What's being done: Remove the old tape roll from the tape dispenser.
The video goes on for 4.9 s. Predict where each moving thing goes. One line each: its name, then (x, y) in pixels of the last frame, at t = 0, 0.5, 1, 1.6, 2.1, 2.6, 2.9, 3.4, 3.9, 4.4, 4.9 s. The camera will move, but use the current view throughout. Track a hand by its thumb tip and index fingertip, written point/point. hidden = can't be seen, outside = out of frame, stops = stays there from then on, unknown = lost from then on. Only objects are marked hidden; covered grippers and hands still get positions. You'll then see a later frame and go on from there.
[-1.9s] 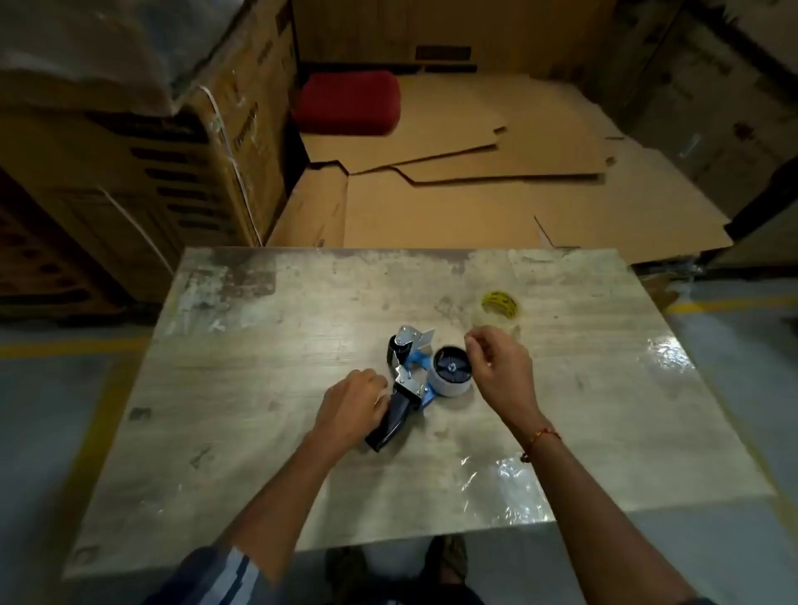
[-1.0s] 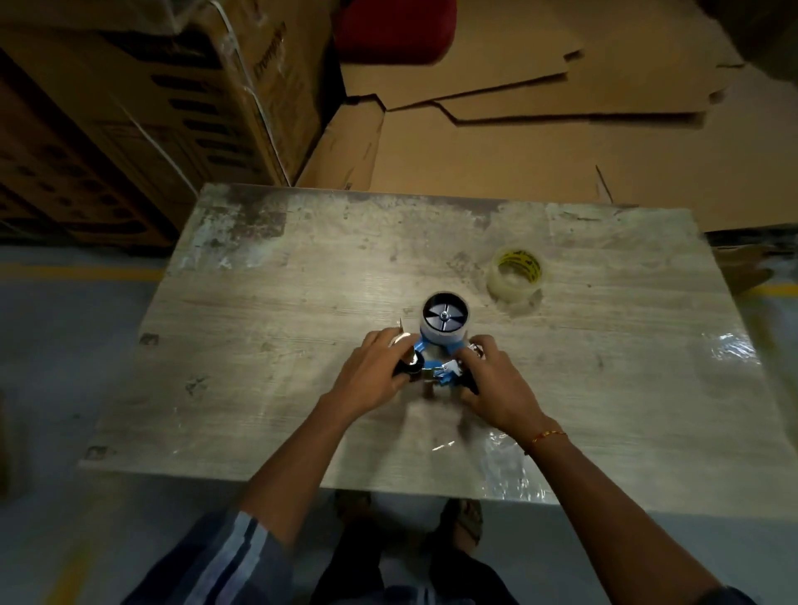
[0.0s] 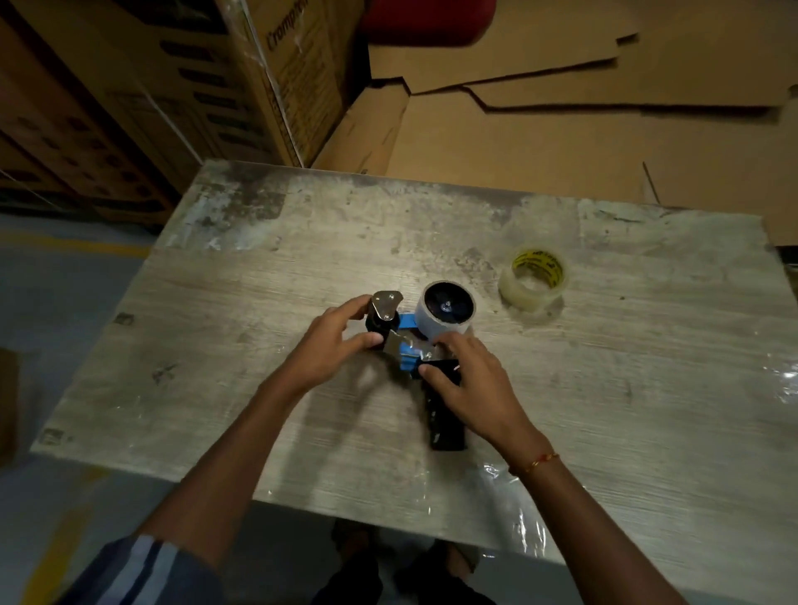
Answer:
blue and black tape dispenser: (415, 352) (396, 361) (400, 366) (383, 452) (382, 436) (375, 451) (370, 441) (367, 438) (365, 438) (375, 440) (377, 444)
white used-up tape roll: (445, 311) (439, 357) (439, 388) (406, 512) (410, 494) (406, 508) (406, 500) (404, 496) (412, 502) stops
left hand: (380, 337)/(381, 297) (401, 325)/(392, 304) (409, 389)/(391, 309) (373, 444)/(360, 420) (385, 446)/(375, 465) (401, 499)/(398, 468) (392, 480)/(396, 463) (398, 500)/(416, 452) (413, 501)/(425, 446) (409, 507)/(415, 467) (408, 493)/(416, 463)
right hand: (423, 367)/(432, 344) (430, 363)/(452, 322) (422, 404)/(447, 341) (402, 519)/(417, 450) (442, 460)/(444, 475) (407, 524)/(420, 446) (406, 508)/(419, 432) (408, 504)/(422, 423) (409, 507)/(418, 429) (421, 511)/(437, 440) (409, 514)/(419, 449)

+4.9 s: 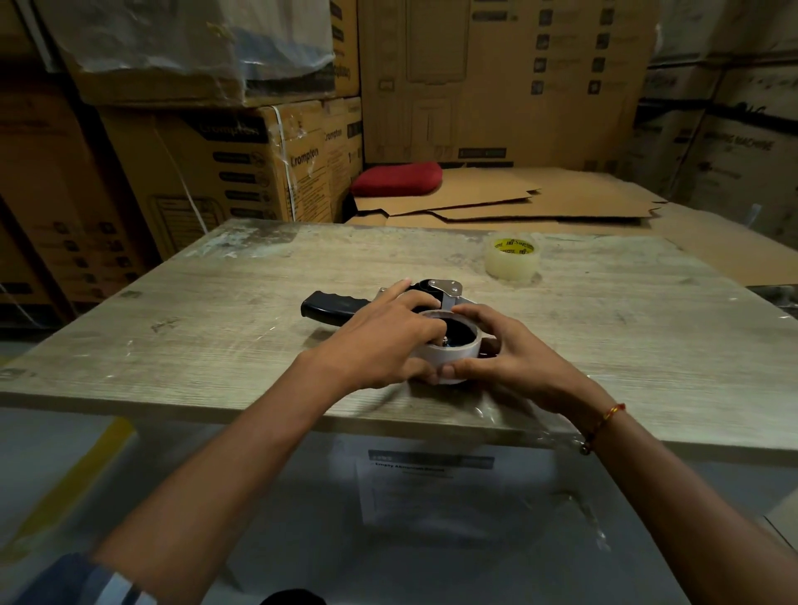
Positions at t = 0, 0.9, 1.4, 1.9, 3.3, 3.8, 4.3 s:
blue and black tape dispenser: (405, 299) (394, 314) (389, 314) (385, 311) (400, 321) (410, 312) (400, 306)
left hand: (438, 361)/(443, 334) (451, 391)/(422, 315) (447, 377)/(408, 319) (437, 384)/(399, 332) (436, 378)/(420, 320) (430, 366)/(422, 308) (428, 361)/(412, 310)
right hand: (443, 373)/(445, 312) (429, 367)/(443, 315) (424, 365)/(440, 310) (420, 372)/(431, 312) (448, 386)/(460, 321) (443, 374)/(466, 316) (440, 366)/(460, 306)

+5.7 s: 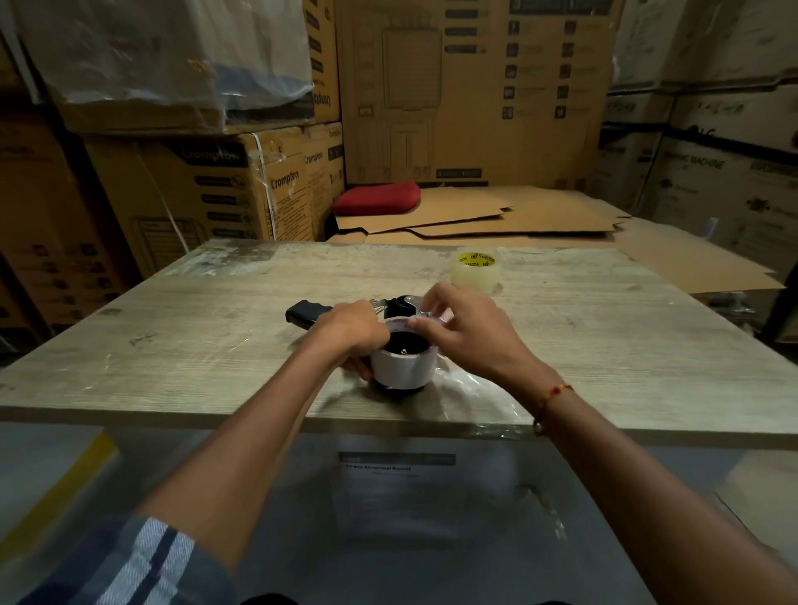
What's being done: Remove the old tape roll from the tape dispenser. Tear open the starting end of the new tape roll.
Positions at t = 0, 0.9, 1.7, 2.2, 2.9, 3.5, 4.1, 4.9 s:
blue and black tape dispenser: (384, 314) (372, 314) (372, 314) (372, 314) (363, 321) (347, 303) (341, 304) (341, 304)
white used-up tape roll: (404, 353) (399, 355) (393, 348) (392, 337) (445, 306) (462, 344) (490, 330) (452, 310)
left hand: (377, 333)/(372, 340) (388, 389)/(393, 366) (371, 379)/(377, 344) (368, 364)/(377, 339) (391, 355)/(353, 304) (344, 322)/(311, 285) (484, 325)/(477, 310) (461, 326)/(443, 292)
right hand: (407, 318)/(422, 314) (417, 376)/(406, 350) (405, 374)/(405, 337) (401, 363)/(406, 325) (471, 300)/(447, 309) (455, 383)/(480, 316) (505, 315)/(515, 323) (477, 287)/(487, 259)

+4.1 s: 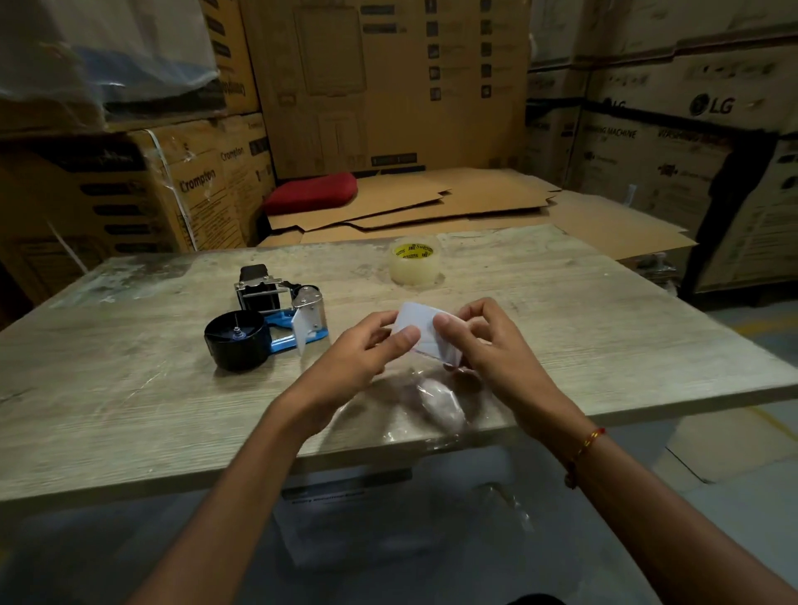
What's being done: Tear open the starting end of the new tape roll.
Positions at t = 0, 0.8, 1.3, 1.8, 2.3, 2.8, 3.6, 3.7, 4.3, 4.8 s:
white used-up tape roll: (428, 333) (390, 310) (381, 309) (384, 309) (377, 309) stops
clear tape roll with yellow core: (414, 263) (414, 263) (428, 275) (456, 283) (409, 339) (386, 338) (417, 326) (419, 325) (403, 347) (407, 347)
left hand: (418, 332)/(412, 312) (402, 328)/(378, 293) (394, 320)/(362, 284) (400, 332)/(380, 293) (407, 350)/(383, 302) (393, 346)/(355, 294) (371, 331)/(382, 329) (374, 337)/(383, 331) (353, 328)/(378, 335) (373, 368)/(383, 332)
right hand: (440, 316)/(454, 322) (416, 281)/(424, 250) (416, 284)/(438, 273) (474, 294)/(480, 298) (435, 358)/(444, 350) (420, 331)/(426, 312) (445, 314)/(435, 328) (448, 314)/(437, 331) (429, 327)/(416, 335) (436, 330)/(420, 347)

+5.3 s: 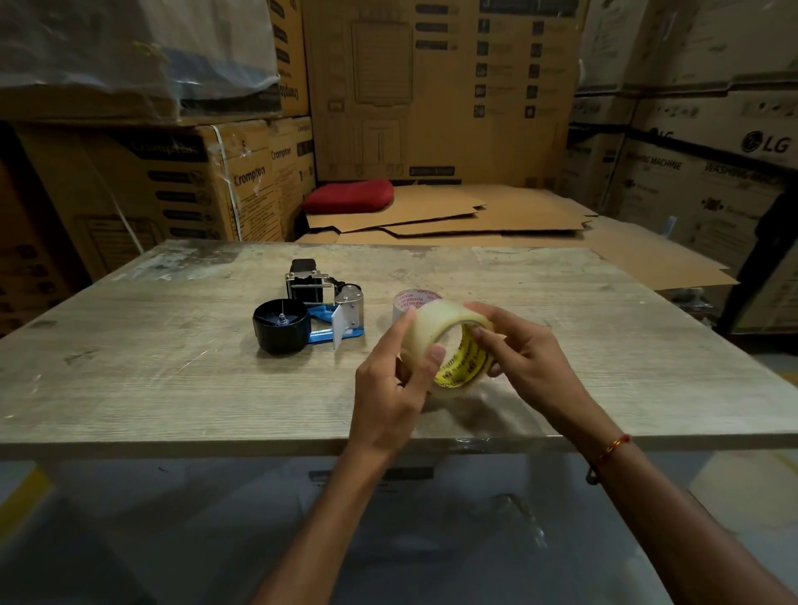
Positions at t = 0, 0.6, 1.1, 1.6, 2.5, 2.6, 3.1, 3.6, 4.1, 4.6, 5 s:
clear tape roll with yellow core: (448, 344) (457, 351) (445, 358) (425, 369) (454, 358) (454, 357) (446, 354) (457, 345) (420, 354) (429, 352) (428, 351)
left hand: (436, 344)/(415, 307) (465, 377)/(434, 325) (452, 354)/(433, 335) (454, 351)/(419, 328) (436, 358)/(426, 332) (435, 358)/(426, 334) (420, 355)/(430, 346) (422, 369)/(438, 341) (412, 351)/(412, 332) (425, 364)/(422, 331) (434, 352)/(407, 297)
right hand: (476, 330)/(463, 304) (472, 344)/(471, 322) (485, 350)/(484, 345) (447, 371)/(450, 346) (499, 334)/(471, 338) (495, 330)/(469, 334) (466, 325)/(458, 315) (502, 314)/(451, 337) (463, 343)/(460, 331) (444, 365)/(450, 356) (445, 358)/(442, 341)

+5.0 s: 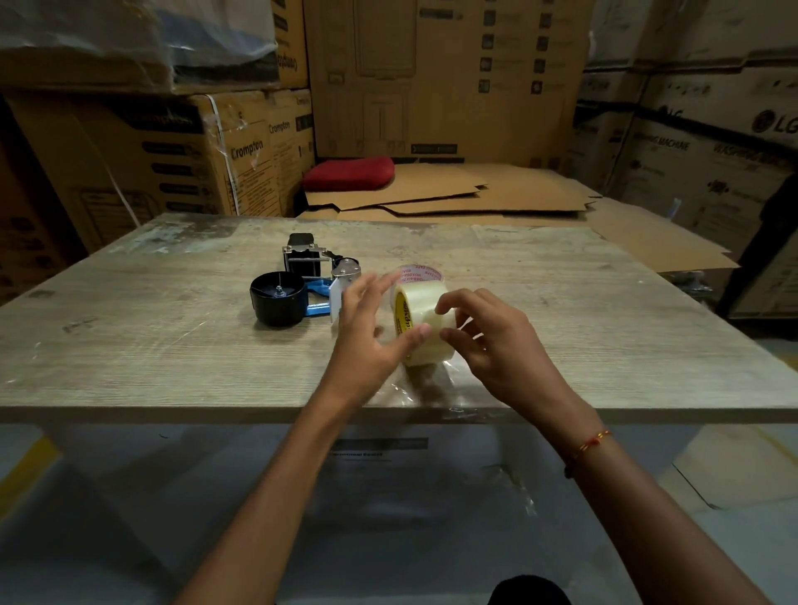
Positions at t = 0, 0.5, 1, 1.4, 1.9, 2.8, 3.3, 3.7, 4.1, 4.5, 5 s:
clear tape roll with yellow core: (424, 322) (422, 318) (416, 317) (417, 316) (420, 317) (415, 309) (407, 318) (404, 320) (403, 324) (401, 323) (395, 323)
left hand: (429, 323)/(404, 268) (440, 355)/(426, 276) (438, 345)/(419, 272) (437, 347)/(420, 273) (441, 351)/(425, 274) (418, 292)/(407, 296) (384, 281)/(381, 291) (385, 293)/(358, 277) (381, 288)/(375, 289) (369, 278)/(361, 289) (346, 279)/(346, 287)
right hand: (441, 329)/(438, 312) (442, 306)/(442, 305) (437, 316)/(435, 289) (442, 308)/(439, 304) (444, 322)/(443, 312) (441, 312)/(459, 263) (399, 334)/(422, 281) (401, 336)/(413, 277) (400, 346)/(409, 277) (399, 347)/(402, 282) (392, 342)/(399, 279)

